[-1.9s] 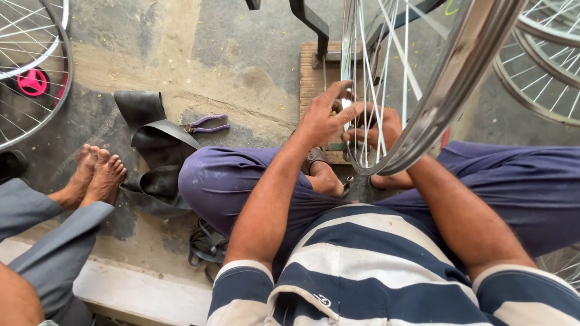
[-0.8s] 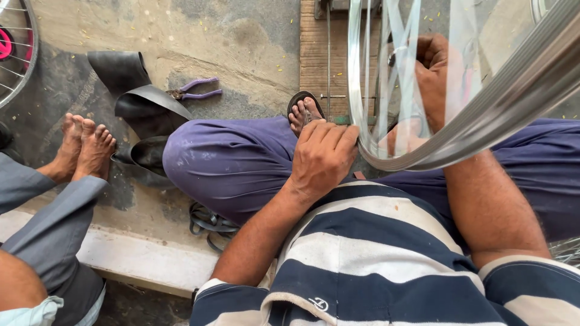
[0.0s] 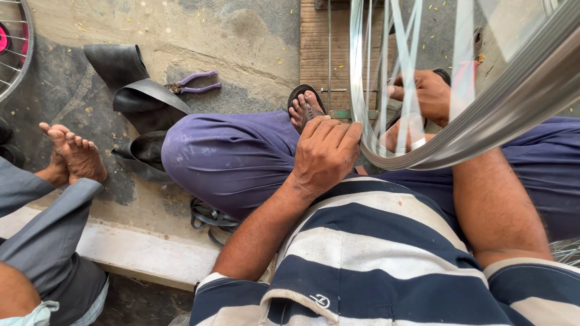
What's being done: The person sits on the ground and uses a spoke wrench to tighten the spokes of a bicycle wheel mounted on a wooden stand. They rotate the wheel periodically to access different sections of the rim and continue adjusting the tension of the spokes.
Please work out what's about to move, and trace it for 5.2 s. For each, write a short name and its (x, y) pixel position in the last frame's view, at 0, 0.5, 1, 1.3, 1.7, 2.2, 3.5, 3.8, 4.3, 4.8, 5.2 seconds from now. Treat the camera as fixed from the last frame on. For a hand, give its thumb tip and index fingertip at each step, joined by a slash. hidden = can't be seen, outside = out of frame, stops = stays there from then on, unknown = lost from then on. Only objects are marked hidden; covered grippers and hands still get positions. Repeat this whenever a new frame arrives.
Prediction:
silver spoked bicycle wheel: (449, 77) (448, 78) (443, 78) (443, 60) (464, 42) (466, 46) (465, 32) (448, 33) (465, 29) (485, 9) outside
small round metal spoke wrench: (390, 89) (387, 89) (397, 73) (378, 86) (376, 81) (376, 85) (374, 81) (376, 81) stops
left hand: (356, 140)/(359, 123) (358, 141)/(359, 124) (374, 171)/(368, 139) (382, 49)/(360, 3) (390, 39)/outside (399, 52)/outside (390, 44)/(390, 33) (387, 88)/(397, 62) (378, 81)/(378, 56) (391, 53)/(377, 3) (389, 62)/(377, 12)
right hand: (388, 91)/(386, 89) (388, 87)/(387, 94) (398, 71)/(397, 58) (383, 84)/(379, 69) (381, 85)/(379, 71) (363, 86)/(378, 70) (370, 87)/(377, 68) (407, 62)/(419, 47) (384, 83)/(386, 53) (382, 81)/(379, 58) (379, 88)/(381, 74)

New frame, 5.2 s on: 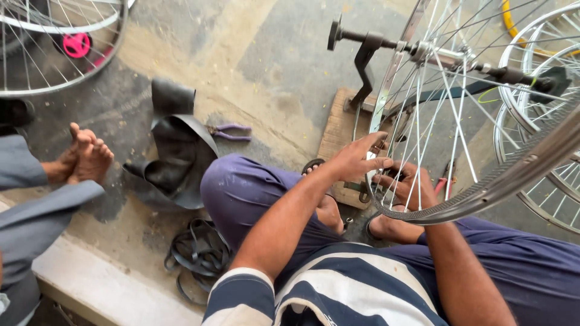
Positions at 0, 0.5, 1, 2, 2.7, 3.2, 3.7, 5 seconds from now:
silver spoked bicycle wheel: (471, 91) (471, 89) (445, 137) (439, 157) (435, 173) (470, 161) (435, 175) (433, 159)
small round metal spoke wrench: (379, 175) (378, 173) (377, 171) (378, 169) (376, 163) (393, 160) (399, 151) (385, 165)
left hand: (390, 164)/(384, 132) (393, 166)/(385, 135) (391, 160)/(391, 126) (384, 159)/(391, 145) (381, 174)/(376, 159) (427, 173)/(424, 160) (364, 199)/(368, 182) (407, 137)/(384, 102)
right hand: (378, 180)/(379, 171) (371, 175)/(380, 157) (375, 176)/(379, 158) (375, 172)/(382, 157) (383, 167)/(384, 157) (391, 156)/(395, 150) (399, 151)/(407, 148) (392, 163)/(389, 157)

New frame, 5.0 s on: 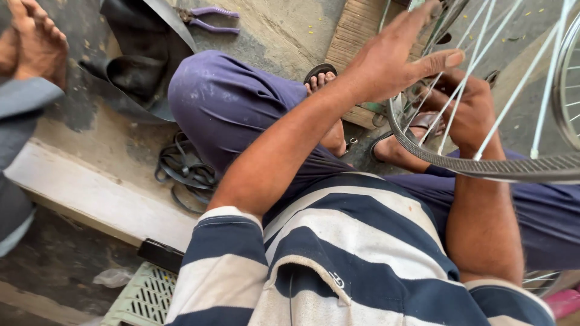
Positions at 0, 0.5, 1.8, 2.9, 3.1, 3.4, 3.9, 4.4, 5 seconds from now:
silver spoked bicycle wheel: (489, 91) (490, 89) (502, 83) (508, 84) (502, 84) (504, 82) (495, 86) (508, 80) (508, 82)
small round metal spoke wrench: (415, 91) (408, 92) (403, 93) (411, 90) (407, 91) (408, 95) (413, 114) (415, 92) (409, 96)
left hand: (462, 56)/outside (450, 59)/(440, 3) (446, 56)/(437, 1) (447, 58)/(440, 11) (449, 56)/(440, 9) (449, 63)/(439, 18) (460, 76)/(448, 35) (449, 70)/(440, 27) (454, 68)/(448, 16)
right hand: (425, 90)/(423, 79) (412, 103)/(412, 82) (399, 97)/(420, 95) (412, 84)/(418, 68) (409, 96)/(413, 74) (408, 94)/(410, 80) (434, 116)/(413, 89) (396, 89)/(417, 70) (408, 106)/(415, 90)

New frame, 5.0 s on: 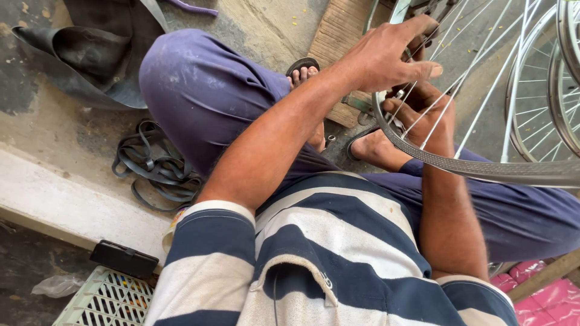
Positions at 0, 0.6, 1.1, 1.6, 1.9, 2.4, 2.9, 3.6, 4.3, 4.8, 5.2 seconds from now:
silver spoked bicycle wheel: (485, 91) (480, 89) (477, 90) (486, 93) (487, 104) (474, 111) (515, 114) (454, 126) (466, 127) (483, 124) (467, 129)
small round metal spoke wrench: (394, 96) (394, 95) (391, 99) (399, 119) (400, 121) (386, 79) (421, 67) (414, 78) (391, 89) (374, 93) (372, 93)
left hand: (440, 73)/(436, 23) (436, 64)/(429, 8) (435, 64)/(429, 9) (445, 76)/(431, 22) (447, 76)/(431, 27) (424, 57)/(419, 16) (440, 176)/(443, 153) (369, 138)/(378, 124) (378, 154)/(386, 138) (400, 163)/(404, 145) (380, 152)/(390, 133)
right hand: (393, 106)/(399, 91) (395, 104)/(404, 79) (398, 102)/(394, 83) (409, 122)/(403, 97) (375, 142)/(402, 135) (388, 83)/(390, 67) (422, 72)/(428, 68) (418, 80)/(420, 80) (392, 90)/(398, 74) (374, 101)/(375, 89) (365, 91)/(381, 92)

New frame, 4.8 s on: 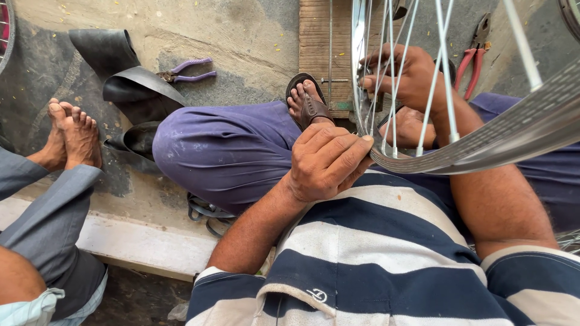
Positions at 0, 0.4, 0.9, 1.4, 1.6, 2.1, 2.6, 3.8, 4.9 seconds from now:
silver spoked bicycle wheel: (458, 81) (458, 85) (459, 64) (462, 42) (459, 42) (458, 40) (445, 36) (461, 17) (478, 27)
small round metal spoke wrench: (364, 73) (363, 74) (376, 67) (395, 71) (389, 79) (391, 77) hidden (398, 91) (383, 71)
left hand: (378, 156)/(371, 139) (369, 144)/(367, 124) (363, 54)/(347, 19) (413, 53)/outside (408, 61)/(396, 14) (405, 60)/(397, 15) (404, 64)/(399, 13) (384, 90)/(399, 61) (394, 31)/(381, 32)
right hand: (366, 83)/(367, 67) (354, 76)/(373, 68) (380, 71)/(379, 56) (392, 42)/(391, 29) (374, 48)/(370, 37) (379, 55)/(383, 54) (377, 76)/(381, 57) (408, 76)/(412, 59) (383, 76)/(384, 50)

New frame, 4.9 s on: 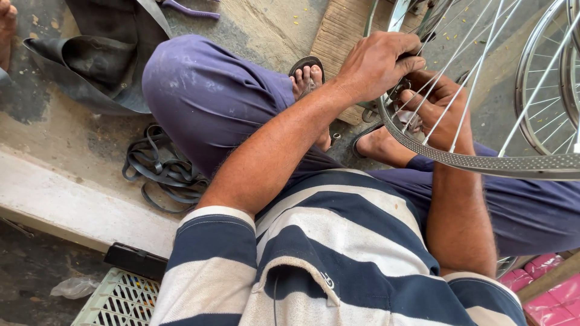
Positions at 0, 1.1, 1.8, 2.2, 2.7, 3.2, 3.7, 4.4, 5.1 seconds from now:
silver spoked bicycle wheel: (485, 86) (448, 107) (444, 113) (446, 116) (444, 117) (450, 118) (539, 118) (454, 122) (451, 124)
small round metal spoke wrench: (401, 91) (381, 82) (381, 86) (380, 86) (378, 81) (378, 85) (403, 71) (409, 69) (412, 71)
left hand: (422, 62)/(408, 58) (397, 68)/(395, 52) (393, 70)/(391, 54) (398, 63)/(396, 48) (391, 64)/(396, 47) (392, 57)/(398, 40) (492, 188)/(486, 147) (363, 141)/(376, 122) (362, 140)/(375, 121)
right hand: (404, 94)/(406, 74) (385, 82)/(387, 68) (378, 92)/(382, 78) (377, 91)/(382, 71) (371, 88)/(384, 73) (369, 95)/(385, 70) (397, 75)/(404, 61) (406, 81)/(416, 69) (405, 78)/(420, 63)

